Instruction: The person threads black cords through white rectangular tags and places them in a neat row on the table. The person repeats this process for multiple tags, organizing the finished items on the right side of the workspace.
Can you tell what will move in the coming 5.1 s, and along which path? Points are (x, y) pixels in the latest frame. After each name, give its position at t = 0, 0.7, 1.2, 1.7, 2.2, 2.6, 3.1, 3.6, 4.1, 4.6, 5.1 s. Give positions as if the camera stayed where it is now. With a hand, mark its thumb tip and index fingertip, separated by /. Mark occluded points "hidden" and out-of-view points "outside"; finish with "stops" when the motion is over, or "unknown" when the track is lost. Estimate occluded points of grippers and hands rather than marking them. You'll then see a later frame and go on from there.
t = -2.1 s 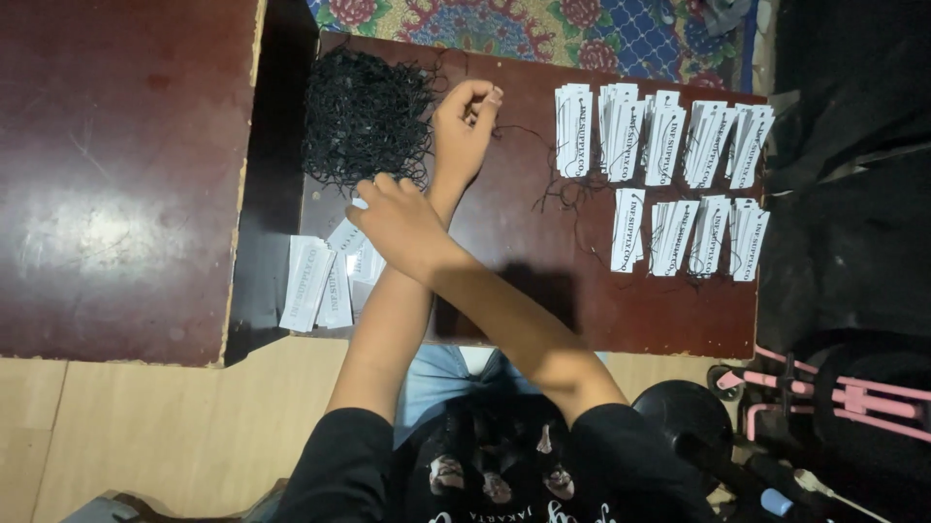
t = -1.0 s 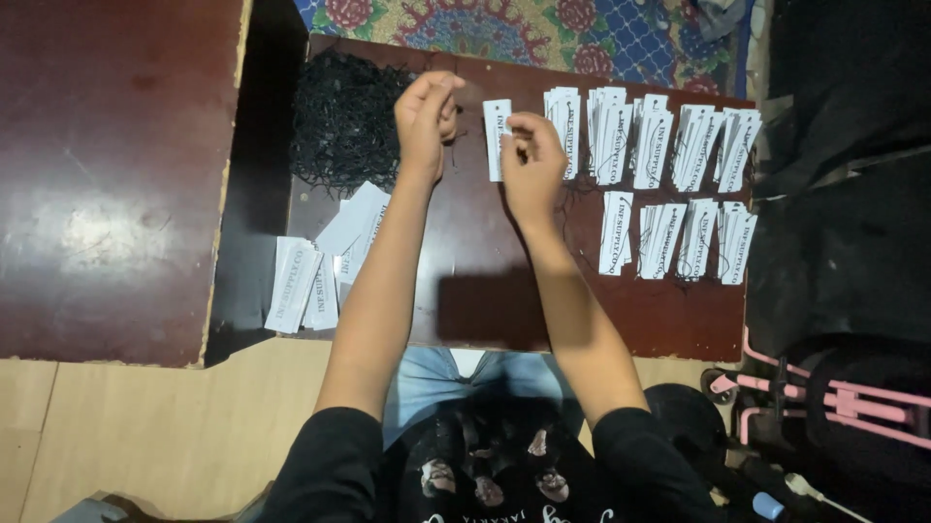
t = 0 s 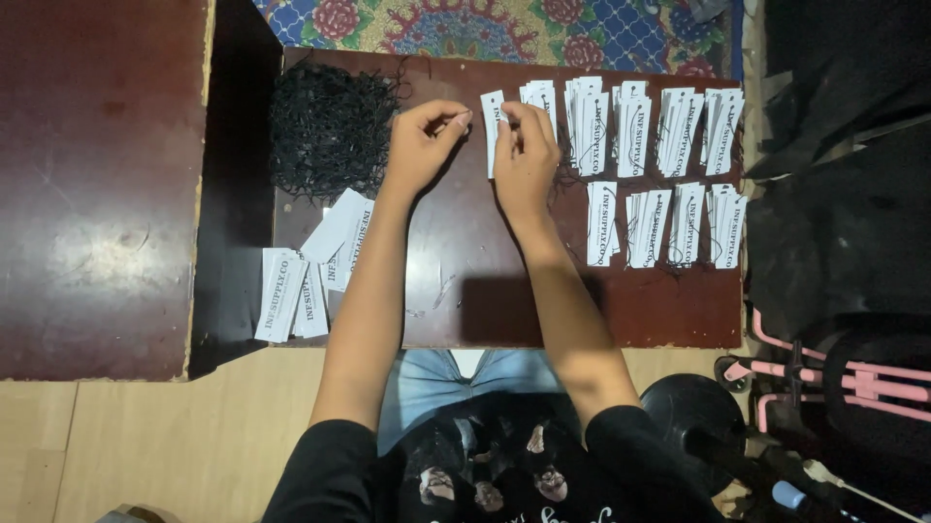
white printed tag: (495, 134) (474, 138) (477, 137) (470, 142) (462, 145) (445, 114) (450, 116) (455, 112) (579, 151) (604, 220) (599, 223)
black cord: (465, 128) hidden hidden hidden (455, 121) (431, 110) (437, 112) (437, 113) (530, 168) (608, 213) (604, 217)
left hand: (465, 117)/(470, 118) (462, 116)/(473, 112) (458, 118)/(476, 110) (462, 118)/(477, 115) (454, 108)/(462, 114) (416, 85)/(426, 79) (418, 87)/(423, 82) (428, 88)/(429, 81) (418, 78)/(436, 72) (424, 79)/(437, 70) (367, 81)/(391, 84)
right hand: (507, 122)/(500, 110) (482, 132)/(474, 109) (483, 135)/(475, 109) (476, 134)/(472, 111) (473, 146)/(469, 156) (460, 177)/(452, 187) (458, 147)/(463, 137) (456, 139)/(467, 120) (566, 178)/(581, 166) (595, 238)/(614, 232) (458, 179)/(462, 149)

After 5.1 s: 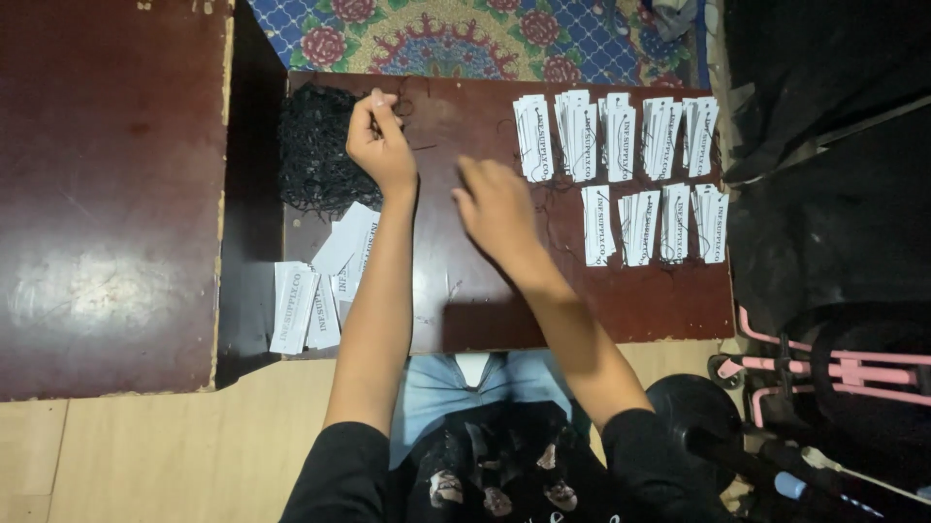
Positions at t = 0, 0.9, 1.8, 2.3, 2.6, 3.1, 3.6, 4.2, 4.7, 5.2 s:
black cord: (417, 147) (450, 129) (470, 145) (473, 141) (527, 129) (470, 129) (474, 132) (494, 142) (497, 158) (489, 146)
left hand: (376, 101)/(397, 103) (439, 111)/(446, 125) (365, 101)/(397, 110) (410, 106)/(424, 117) (415, 107)/(427, 118) (460, 126)/(466, 98) (472, 135)/(479, 123) (483, 131)/(487, 129) (496, 148)/(493, 148) (479, 131)/(484, 143)
right hand: (462, 189)/(464, 161) (468, 126)/(464, 117) (555, 120)/(548, 106) (522, 107)/(520, 97) (537, 106)/(541, 95) (473, 120)/(472, 123) (480, 116)/(480, 120) (358, 214)/(357, 206) (370, 240)/(369, 207) (365, 216)/(357, 202)

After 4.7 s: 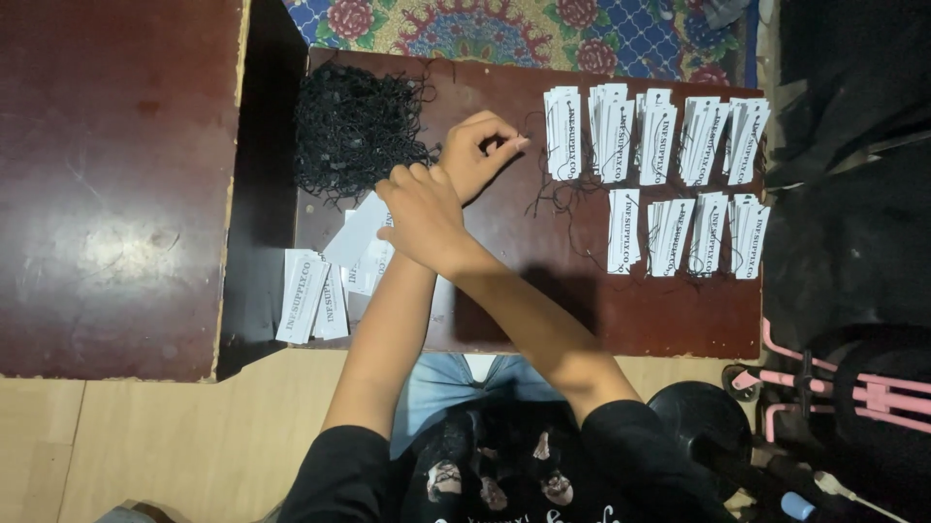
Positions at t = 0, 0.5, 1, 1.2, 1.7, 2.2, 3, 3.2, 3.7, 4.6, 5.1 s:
white printed tag: (356, 230) (376, 226) (524, 141) (531, 143) (510, 144) (514, 145) (515, 137) (522, 134) (517, 138) (520, 146) (502, 138)
black cord: (524, 151) (517, 138) (510, 127) (511, 134) (488, 141) (490, 138) (497, 135) (502, 131) (496, 132) (497, 134) (486, 127)
left hand: (524, 140)/(520, 140) (507, 121)/(511, 134) (514, 124)/(517, 119) (515, 128)/(516, 116) (485, 114)/(487, 138) (492, 120)/(498, 136) (497, 118)/(508, 134) (503, 119)/(512, 125) (497, 122)/(509, 118) (497, 118)/(497, 149) (477, 99)/(483, 106)
right hand: (385, 229)/(386, 194) (380, 205)/(373, 189) (529, 121)/(552, 89) (537, 122)/(547, 95) (513, 129)/(508, 123) (501, 132)/(509, 119) (512, 123)/(504, 113) (514, 122)/(507, 112) (504, 131)/(504, 115) (501, 131)/(500, 126) (518, 156)/(517, 169)

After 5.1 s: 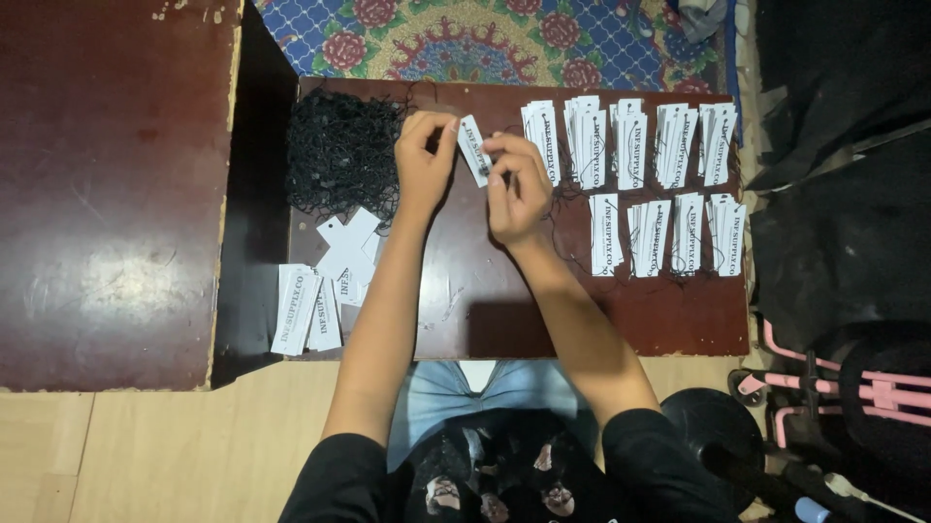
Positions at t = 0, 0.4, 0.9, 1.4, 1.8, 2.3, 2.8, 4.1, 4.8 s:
white printed tag: (474, 151) (461, 136) (462, 135) (449, 127) (447, 124) (450, 122) (531, 129) (606, 228) (606, 228)
black cord: (461, 142) (441, 134) (446, 129) (434, 123) (431, 120) (433, 119) (525, 123) (606, 220) (606, 220)
black cord: hidden hidden hidden hidden hidden hidden hidden (419, 160) (480, 141)
left hand: (453, 118)/(460, 123) (426, 112)/(431, 111) (433, 109)/(436, 104) (412, 107)/(419, 104) (408, 107)/(415, 104) (409, 105)/(416, 102) (402, 102)/(426, 105) (366, 101)/(388, 107) (471, 132)/(468, 157)
right hand: (491, 168)/(491, 180) (477, 179)/(474, 185) (467, 161)/(473, 141) (462, 161)/(468, 143) (461, 158)/(471, 145) (466, 154)/(475, 144) (533, 172)/(548, 164) (441, 182)/(431, 161) (482, 145)/(486, 143)

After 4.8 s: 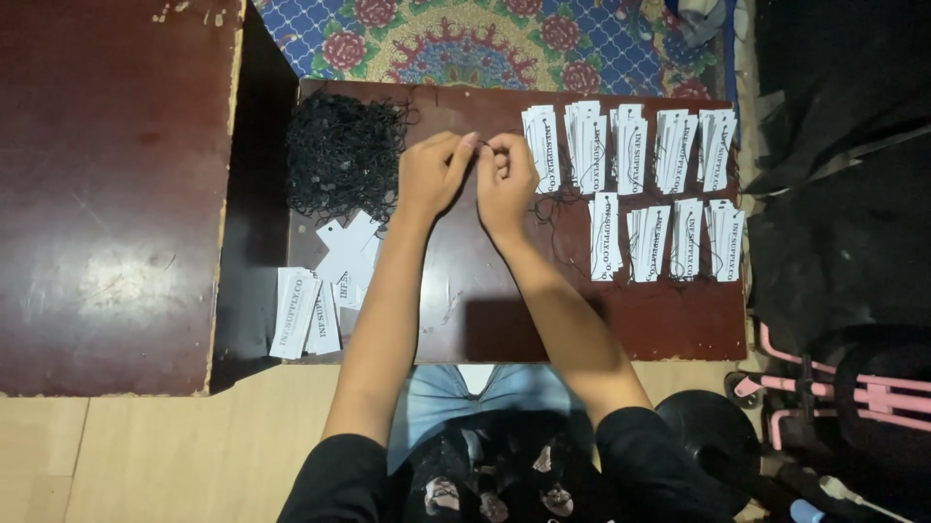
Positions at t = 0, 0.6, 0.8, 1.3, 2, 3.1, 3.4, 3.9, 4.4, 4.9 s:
white printed tag: (343, 250) (343, 250) (343, 250) (343, 250) (345, 209) (487, 149) (486, 149) (491, 146) (488, 151) (482, 160)
black cord: (482, 145) (421, 178) (421, 170) (473, 148) stops
left hand: (474, 136)/(470, 161) (393, 108)/(407, 107) (369, 105)/(383, 106) (472, 143)/(466, 151) (465, 134)/(470, 142) (470, 135)/(484, 129) (469, 137)/(484, 130) (471, 136)/(488, 129) (470, 137)/(485, 140) (470, 141)/(473, 166)
right hand: (484, 149)/(488, 148) (442, 221)/(442, 222) (462, 203)/(460, 200) (382, 219)/(378, 211) (362, 220)/(349, 190) (483, 146)/(477, 123) (484, 147)/(478, 127) (487, 144)/(483, 123) (482, 148)/(478, 129) (485, 145)/(478, 139)

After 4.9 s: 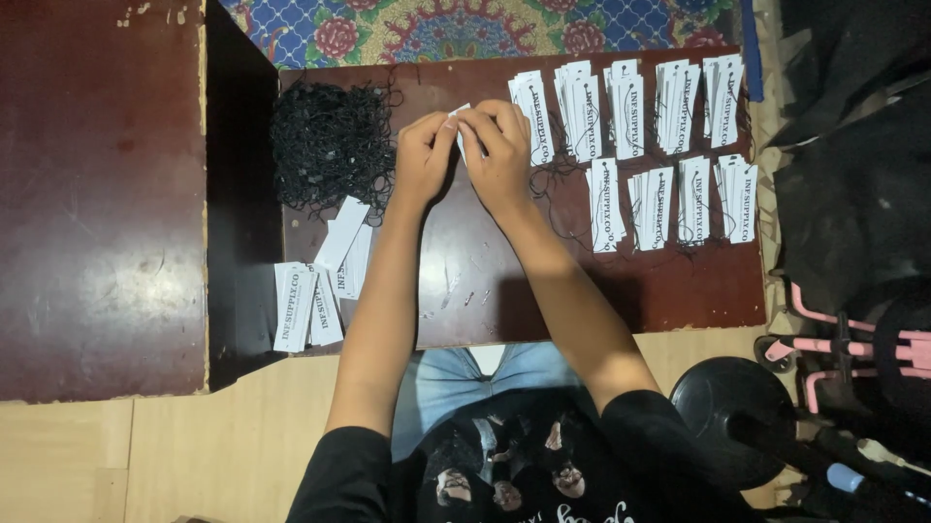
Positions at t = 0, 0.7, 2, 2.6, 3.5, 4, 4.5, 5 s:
white printed tag: (464, 137) (433, 118) (442, 104) (439, 104) (607, 202) stops
black cord: (455, 122) (416, 112) (426, 101) (422, 100) (609, 191) (604, 194) stops
left hand: (450, 118)/(457, 143) (414, 96)/(416, 94) (416, 98)/(419, 90) (409, 94)/(416, 89) (443, 105)/(454, 112) (430, 103)/(442, 108) (353, 105)/(372, 101) (354, 103)/(378, 105)
right hand: (465, 120)/(456, 115) (421, 186)/(414, 192) (458, 127)/(461, 111) (447, 127)/(457, 122) (595, 216)/(612, 216) (594, 218)/(612, 215) (463, 176)/(460, 154) (414, 108)/(419, 75)

